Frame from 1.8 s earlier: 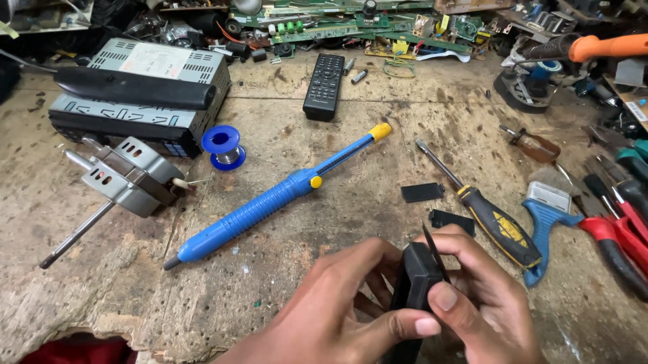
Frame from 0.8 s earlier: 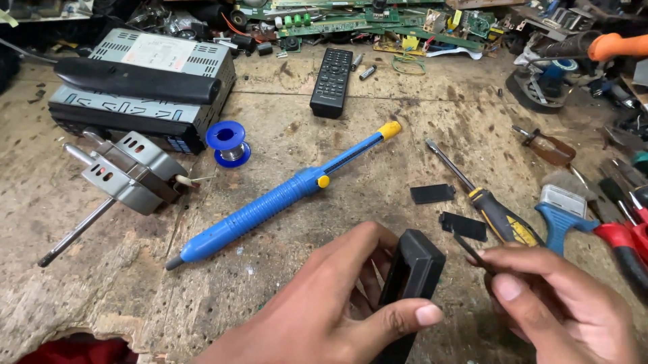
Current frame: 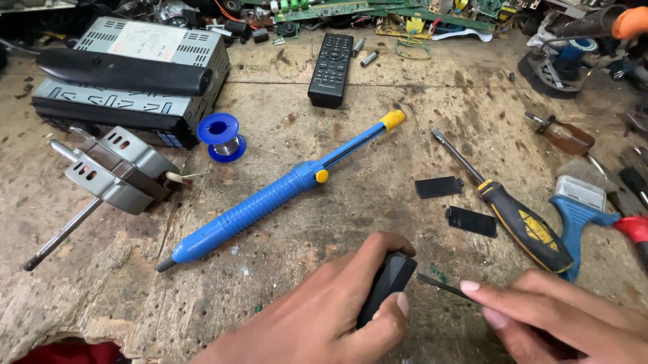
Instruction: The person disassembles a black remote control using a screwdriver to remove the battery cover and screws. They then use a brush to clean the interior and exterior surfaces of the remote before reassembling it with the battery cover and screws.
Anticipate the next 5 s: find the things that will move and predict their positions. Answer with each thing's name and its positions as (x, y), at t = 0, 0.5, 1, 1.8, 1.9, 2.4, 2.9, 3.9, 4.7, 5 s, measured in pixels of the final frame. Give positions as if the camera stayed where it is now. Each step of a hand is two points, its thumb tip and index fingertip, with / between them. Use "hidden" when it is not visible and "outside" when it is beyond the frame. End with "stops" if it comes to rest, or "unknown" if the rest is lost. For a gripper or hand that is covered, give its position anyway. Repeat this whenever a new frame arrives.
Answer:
black remote control with open battery compartment: (383, 295) (381, 292) (399, 288) (408, 291) (411, 293) (411, 289) (412, 288) (406, 287) (402, 277) (404, 277)
thin black flathead screwdriver: (484, 303) (463, 302) (471, 309) (483, 318) (486, 322) (478, 323) (481, 327) (476, 324) (470, 298) (473, 298)
left hand: (405, 301)/(409, 269) (403, 300)/(398, 270) (411, 302)/(392, 289) (423, 307)/(401, 291) (425, 309)/(403, 293) (416, 307)/(399, 291) (420, 313)/(400, 294) (422, 302)/(402, 290) (416, 295)/(393, 292) (416, 295)/(397, 289)
right hand: (490, 318)/(451, 277) (489, 311)/(442, 281) (499, 332)/(453, 301) (495, 321)/(471, 309) (496, 318)/(467, 313) outside/(452, 319) (488, 336)/(470, 315) (470, 326)/(447, 317) (483, 299)/(454, 289) (495, 303)/(458, 294)

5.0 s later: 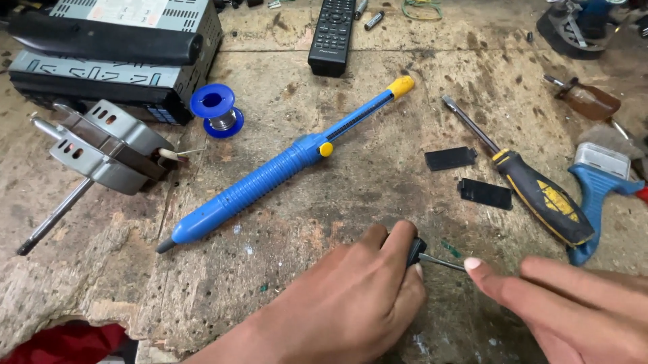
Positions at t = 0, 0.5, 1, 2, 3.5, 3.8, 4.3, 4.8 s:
black remote control with open battery compartment: (413, 255) (423, 263) (411, 260) (403, 259) (428, 287) stops
thin black flathead screwdriver: (486, 275) (495, 295) (502, 309) (503, 308) (503, 325) (507, 328) (514, 323) (523, 321)
left hand: (426, 273)/(405, 267) (433, 282)/(410, 278) (435, 287)/(412, 274) (439, 296)/(427, 267) (440, 306)/(436, 258) (442, 307)/(439, 260) (437, 302)/(433, 262) (445, 303)/(437, 257)
right hand: (510, 280)/(470, 271) (526, 300)/(488, 283) (500, 311)/(478, 293) (487, 308)/(469, 298) (494, 327)/(478, 306) (499, 337)/(479, 314) (589, 350)/(502, 299) outside/(505, 291)

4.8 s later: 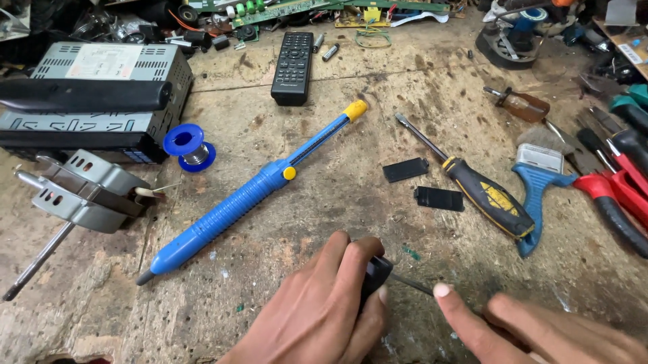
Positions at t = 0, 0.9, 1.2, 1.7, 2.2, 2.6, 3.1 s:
black remote control with open battery compartment: (373, 281) (370, 279) (371, 285) (357, 298) (384, 314) (389, 322) (390, 332)
thin black flathead screwdriver: (454, 304) (453, 311) (453, 316) (466, 269) (467, 307) (467, 308) (457, 321)
left hand: (386, 297)/(380, 256) (380, 293)/(375, 261) (383, 303)/(377, 257) (374, 312)/(372, 280) (390, 301)/(398, 308) (389, 318)/(397, 297) (390, 328)/(390, 296)
right hand: (493, 350)/(435, 279) (446, 308)/(426, 300) (447, 314)/(426, 312) (481, 270)/(447, 258) (466, 310)/(444, 299) (468, 326)/(444, 312) (468, 335)/(434, 322)

